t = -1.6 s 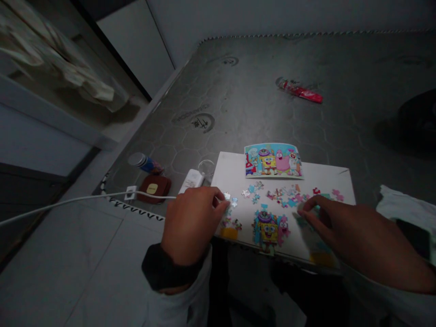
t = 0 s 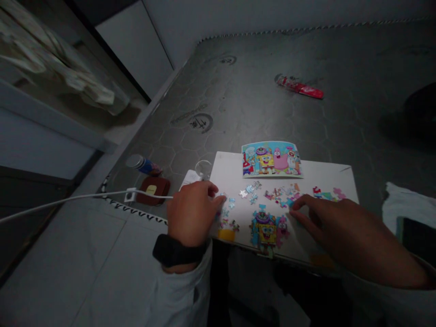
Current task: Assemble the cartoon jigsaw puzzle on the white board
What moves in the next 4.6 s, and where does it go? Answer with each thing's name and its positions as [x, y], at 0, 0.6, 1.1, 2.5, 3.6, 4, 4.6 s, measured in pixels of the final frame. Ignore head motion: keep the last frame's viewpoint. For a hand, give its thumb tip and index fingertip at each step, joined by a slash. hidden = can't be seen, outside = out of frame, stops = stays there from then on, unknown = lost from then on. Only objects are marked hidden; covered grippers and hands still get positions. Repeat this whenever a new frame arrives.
light blue jigsaw piece: [223, 197] [223, 197] [228, 198] [250, 216] stops
left hand: [219, 198]/[216, 193] [219, 203]/[219, 197] [224, 209]/[229, 207] [244, 212]/[250, 215] [243, 213]/[243, 215] [242, 220]/[242, 212] [243, 218]/[247, 215]
right hand: [296, 211]/[295, 210] [296, 211]/[295, 210] [298, 212]/[295, 211] [269, 216]/[273, 221] [263, 219]/[267, 220] stops

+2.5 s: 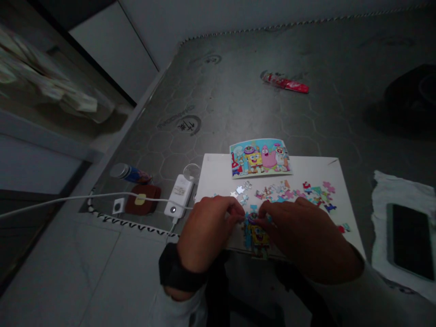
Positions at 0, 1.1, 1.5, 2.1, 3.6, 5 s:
left hand: [236, 214]/[242, 217] [235, 215]/[235, 218] [235, 223]/[234, 215] [235, 221]/[239, 217] [225, 201]/[227, 202] [214, 200]/[215, 197]
right hand: [261, 217]/[266, 222] [256, 219]/[260, 220] [256, 220]/[260, 220] [257, 219]/[259, 220] [311, 205]/[313, 207] [308, 209]/[307, 205]

